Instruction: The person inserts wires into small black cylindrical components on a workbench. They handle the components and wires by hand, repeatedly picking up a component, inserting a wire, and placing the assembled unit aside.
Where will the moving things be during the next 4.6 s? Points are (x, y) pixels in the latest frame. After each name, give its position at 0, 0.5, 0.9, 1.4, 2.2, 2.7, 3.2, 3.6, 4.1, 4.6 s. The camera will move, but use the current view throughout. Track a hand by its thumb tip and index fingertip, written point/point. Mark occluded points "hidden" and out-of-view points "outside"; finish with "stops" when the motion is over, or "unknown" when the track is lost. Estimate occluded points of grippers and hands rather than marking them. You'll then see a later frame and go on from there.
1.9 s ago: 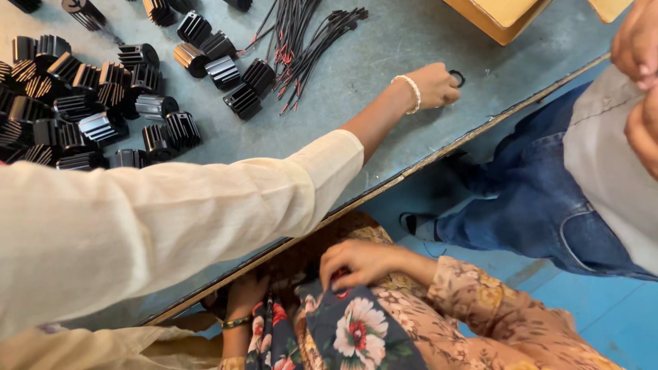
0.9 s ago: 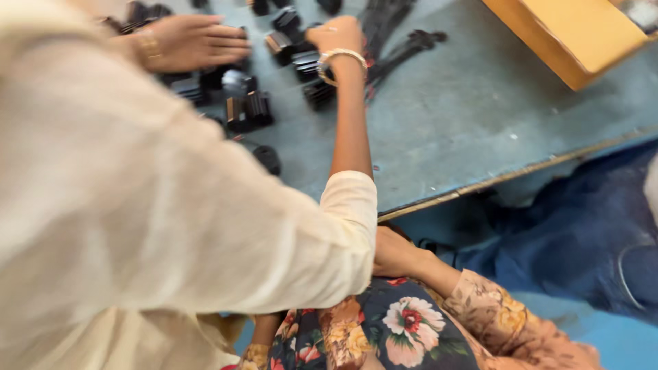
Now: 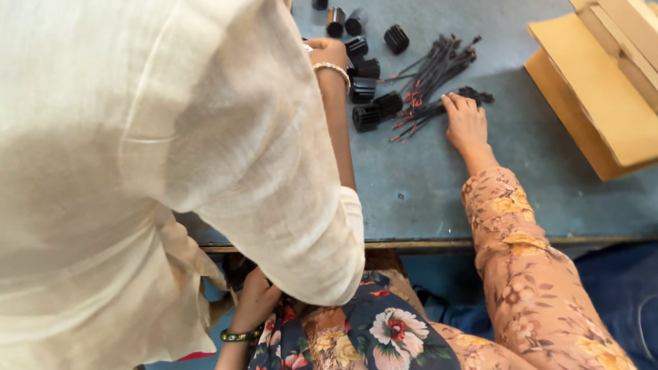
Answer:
black finned cylindrical component: (367, 117) (367, 117) (367, 117) (367, 117) (367, 117) (367, 117) (367, 117) (367, 117) (350, 150) (300, 182)
black wire with red tip and connector: hidden hidden hidden (425, 140) (376, 177) (372, 183) (368, 184) (399, 169) (394, 170) (375, 196)
small bunch of black wires: (440, 108) (434, 114) (424, 119) stops
left hand: (287, 274)/(288, 258) (302, 270)/(294, 247) (308, 257)/(299, 235) (307, 237)/(297, 216) (297, 214)/(282, 196) (290, 201)/(273, 185) (300, 193)/(279, 177) (369, 151)/(362, 122) (355, 160)/(336, 141) (281, 184)/(304, 176)
right hand: (452, 118)/(443, 98) (444, 113)/(443, 108) (427, 111)/(438, 105) (426, 133)/(432, 134) (379, 187)/(374, 181) (377, 192)/(372, 187) (373, 192)/(369, 188) (401, 178)/(394, 175) (397, 178)/(390, 176) (388, 216)/(385, 203)

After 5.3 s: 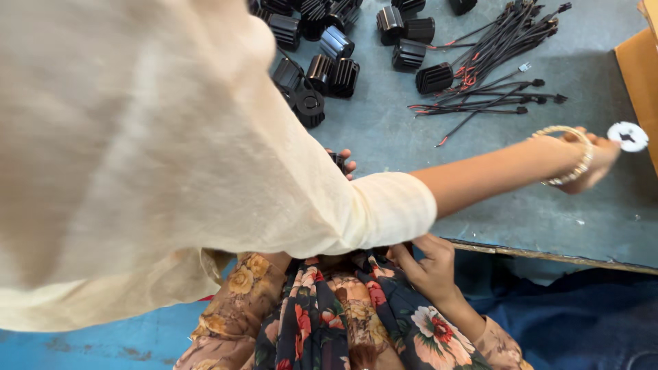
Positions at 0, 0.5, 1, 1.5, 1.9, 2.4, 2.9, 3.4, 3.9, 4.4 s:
black finned cylindrical component: (336, 162) (336, 170) (345, 172) (340, 174) (340, 181) (338, 182) (340, 181) (322, 172) (339, 195) (320, 175)
black wire with red tip and connector: (369, 186) (346, 192) (368, 199) (364, 203) (368, 204) (366, 205) (366, 204) (388, 203) (371, 209) (367, 203)
left hand: (326, 154)/(343, 152) (332, 168)/(329, 154) (344, 179)/(344, 152) (347, 187)/(337, 152) (351, 197)/(340, 157) (350, 198)/(343, 162) (353, 197)/(346, 157) (319, 164)/(317, 157) (359, 187)/(361, 185) (308, 147)/(327, 152)
right hand: (393, 241)/(392, 237) (389, 256)/(387, 242) (382, 219)/(382, 214) (375, 218)/(373, 219) (375, 218)/(377, 217) (369, 220)/(371, 221) (370, 217)/(364, 216) (393, 218)/(386, 218) (379, 223)/(375, 225) (380, 222)/(375, 215)

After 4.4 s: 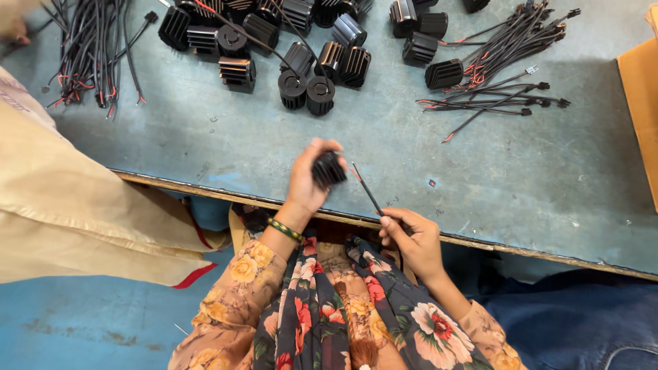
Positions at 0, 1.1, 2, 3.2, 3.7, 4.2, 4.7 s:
black finned cylindrical component: (329, 170) (330, 167) (331, 167) (334, 165) (336, 166) (336, 166) (343, 169)
black wire with red tip and connector: (373, 201) (356, 196) (354, 198) (353, 195) (353, 195) (357, 196) (357, 190)
left hand: (316, 140)/(336, 147) (321, 147)/(328, 140) (322, 148)/(329, 140) (322, 155)/(327, 140) (325, 155)/(329, 142) (326, 155)/(330, 143) (337, 162)/(338, 148)
right hand: (385, 221)/(380, 214) (373, 212)/(365, 211) (368, 217)/(362, 212) (362, 212)/(361, 203) (361, 211)/(361, 204) (366, 210)/(368, 202) (361, 199)/(366, 196)

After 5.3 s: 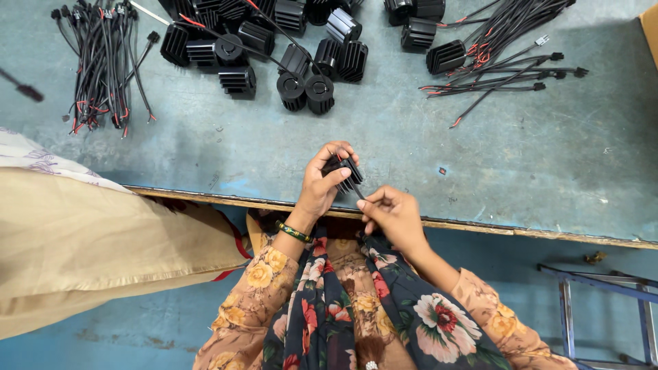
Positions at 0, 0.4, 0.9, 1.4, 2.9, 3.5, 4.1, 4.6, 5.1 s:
black finned cylindrical component: (343, 173) (343, 172) (349, 182) (353, 191) (397, 153) (329, 93) (319, 94) stops
black finned cylindrical component: (446, 58) (446, 58) (446, 58) (446, 58) (446, 58) (446, 58) (443, 66) (359, 95) (326, 127)
black wire with red tip and connector: (358, 192) (356, 191) (364, 200) (364, 205) (483, 161) (335, 24) (376, 102) stops
left hand: (347, 172)/(343, 158) (347, 172)/(342, 157) (360, 182)/(359, 168) (355, 169)/(365, 174) (330, 174)/(325, 158) (334, 181)/(332, 172) (336, 183)/(335, 178) (336, 183)/(334, 178) (337, 185)/(330, 168)
right hand: (363, 202)/(368, 205) (361, 201)/(363, 204) (370, 198)/(365, 203) (370, 197)/(378, 185) (387, 164)/(406, 131) (321, 111)/(334, 71) (449, 68)/(466, 56) (382, 104)/(391, 77) (335, 137)/(336, 100)

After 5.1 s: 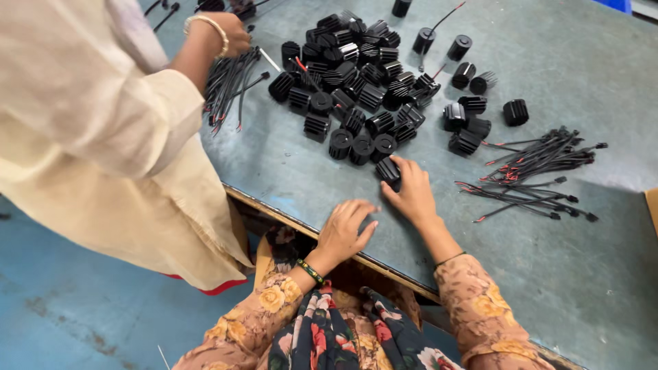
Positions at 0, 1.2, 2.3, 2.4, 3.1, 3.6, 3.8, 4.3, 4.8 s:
black finned cylindrical component: (389, 173) (371, 217) (372, 221) (371, 218) (335, 181) (358, 208) (361, 213) (366, 209) (366, 209)
black wire with red tip and connector: hidden (501, 211) (491, 205) (477, 217) (386, 224) (407, 229) (409, 232) (387, 241) (376, 248)
left hand: (375, 223)/(375, 207) (379, 233)/(372, 198) (378, 236)/(373, 200) (376, 235)/(370, 200) (320, 175)/(342, 175) (364, 222)/(359, 191) (370, 227)/(366, 193) (365, 215)/(367, 213) (365, 218)/(367, 215)
right hand: (382, 185)/(394, 157) (496, 214)/(495, 211) (499, 200)/(494, 191) (488, 202)/(481, 195) (395, 235)/(396, 226) (417, 238)/(419, 231) (420, 242)/(421, 236) (402, 258)/(395, 253) (389, 272)/(377, 274)

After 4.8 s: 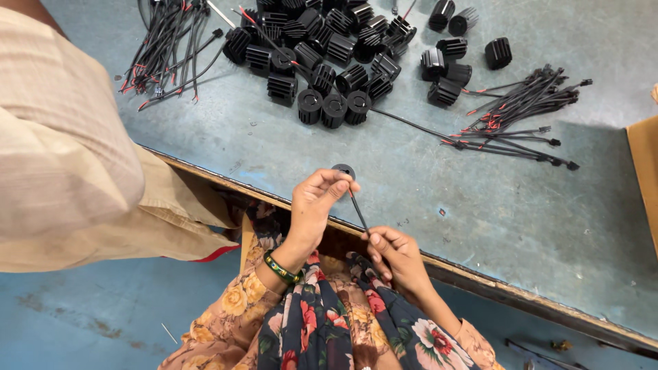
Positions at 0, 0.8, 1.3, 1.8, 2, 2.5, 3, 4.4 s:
black finned cylindrical component: (343, 175) (351, 178) (355, 195) (357, 207) (357, 209) (361, 212) (368, 217) (391, 227)
black wire with red tip and connector: (360, 214) (417, 231) (419, 227) (412, 231) (409, 232) (409, 230) (408, 237) (406, 228)
left hand: (345, 184)/(347, 180) (335, 172)/(353, 176) (342, 191)/(363, 177) (349, 225)/(363, 177) (349, 227)/(363, 180) (353, 232)/(368, 184) (365, 238)/(376, 191) (392, 251)/(398, 218)
right hand: (376, 236)/(365, 239) (432, 251)/(433, 244) (437, 240)/(440, 233) (433, 245)/(437, 237) (430, 245)/(431, 237) (428, 242)/(431, 233) (413, 243)/(415, 234) (403, 233)/(408, 225)

